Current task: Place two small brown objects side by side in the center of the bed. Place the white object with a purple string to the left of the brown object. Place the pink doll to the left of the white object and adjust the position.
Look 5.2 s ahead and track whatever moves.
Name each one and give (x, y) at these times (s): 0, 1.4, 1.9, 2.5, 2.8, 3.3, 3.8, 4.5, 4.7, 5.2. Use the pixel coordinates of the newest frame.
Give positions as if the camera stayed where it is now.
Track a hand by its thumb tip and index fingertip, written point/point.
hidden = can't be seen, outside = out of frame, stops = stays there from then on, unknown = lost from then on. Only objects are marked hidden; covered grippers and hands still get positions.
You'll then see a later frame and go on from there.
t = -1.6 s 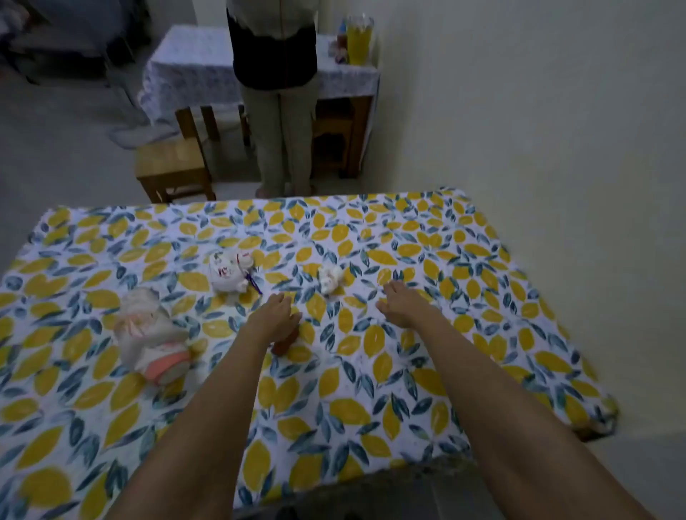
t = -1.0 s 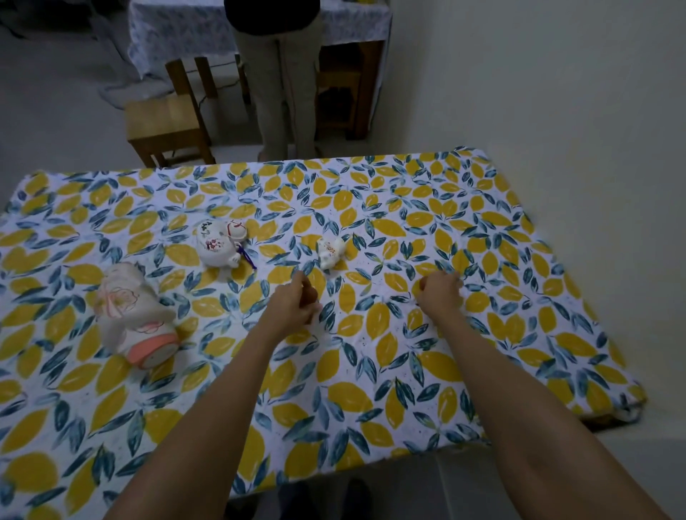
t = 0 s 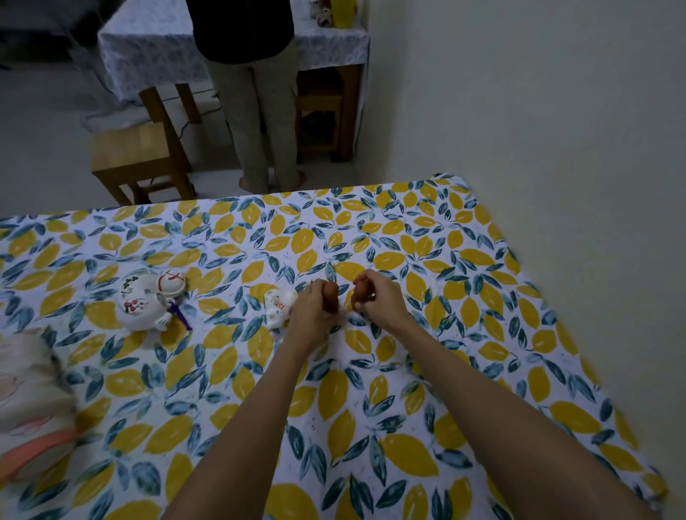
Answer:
white figurine with purple string: (149, 299) (149, 299) (149, 299) (149, 299) (149, 299) (168, 314) (220, 306) (232, 308) stops
small white figurine: (280, 307) (280, 307) (280, 307) (271, 307) (267, 308) (261, 309) (284, 309) (298, 304) stops
left hand: (342, 315)/(328, 296) (339, 311)/(330, 307) (331, 314)/(322, 293) (183, 287)/(163, 266) (167, 289)/(145, 272) (171, 295)/(160, 303) (218, 307)/(203, 302) (110, 319)/(73, 300) (2, 362)/outside outside
right hand: (360, 307)/(357, 285) (352, 315)/(366, 290) (363, 313)/(375, 279) (247, 280)/(261, 256) (260, 306)/(271, 289) (255, 322)/(265, 297) (293, 310)/(280, 298) (211, 289)/(224, 248) (114, 314)/(133, 269) outside/(49, 356)

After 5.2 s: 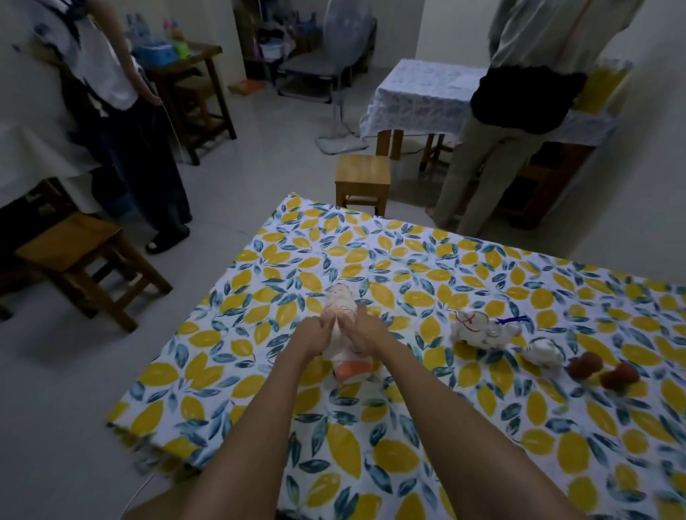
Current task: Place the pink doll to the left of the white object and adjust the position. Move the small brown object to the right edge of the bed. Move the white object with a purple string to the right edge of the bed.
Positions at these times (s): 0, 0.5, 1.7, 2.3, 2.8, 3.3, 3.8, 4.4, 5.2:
small brown figurine: (584, 366) (584, 366) (584, 366) (589, 365) outside outside outside outside outside
small brown figurine: (620, 376) (620, 376) (620, 376) (618, 379) outside outside outside stops
white figurine with purple string: (483, 331) (483, 331) (483, 331) (483, 331) (483, 331) (483, 331) (483, 331) (483, 331) (529, 331)
small white figurine: (543, 353) (543, 353) (543, 353) (543, 353) (543, 353) (543, 353) (543, 353) (543, 353) (587, 350)
pink and white cat doll: (345, 333) (389, 271) (406, 284) stops
left hand: (330, 311)/(322, 334) (386, 287)/(376, 264) (567, 287)/(541, 241) (600, 376)/(590, 337) outside outside outside (597, 309)/(532, 266) (515, 315)/(527, 310)
right hand: (340, 315)/(360, 308) (385, 291)/(404, 266) (610, 337)/(643, 293) (619, 386)/(634, 354) outside outside outside (653, 342)/(625, 305) (598, 356)/(600, 349)

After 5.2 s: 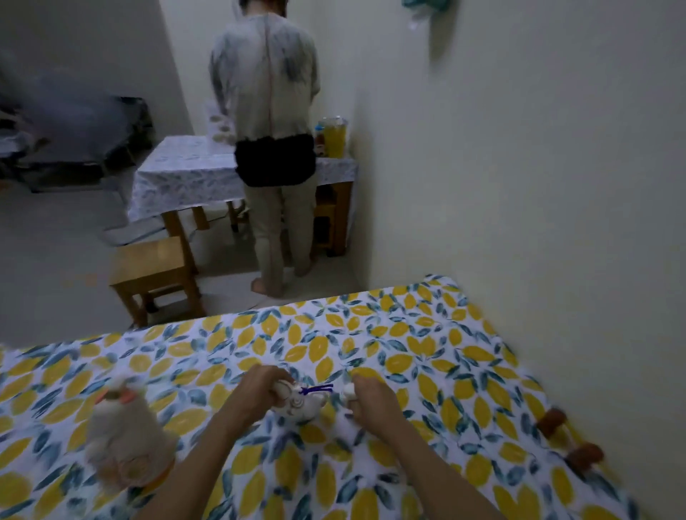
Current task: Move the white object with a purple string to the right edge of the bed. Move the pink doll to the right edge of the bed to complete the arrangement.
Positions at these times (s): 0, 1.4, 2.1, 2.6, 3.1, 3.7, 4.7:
white figurine with purple string: (300, 401) (493, 349) (491, 344) stops
small white figurine: (348, 393) (521, 380) (524, 385) stops
pink and white cat doll: (126, 437) (126, 437) (126, 437) (126, 437) (131, 421) (383, 269) (474, 285)
left hand: (276, 396)/(288, 382) (483, 333)/(492, 330) (333, 300)/(312, 263) (66, 429)/(25, 371) (130, 461)/(121, 404) (384, 291)/(375, 265) (454, 300)/(458, 280)
right hand: (355, 398)/(358, 386) (515, 383)/(525, 380) (360, 323)/(381, 286) (145, 435)/(173, 366) (109, 437)/(150, 391) (375, 270)/(401, 266) (464, 283)/(485, 288)

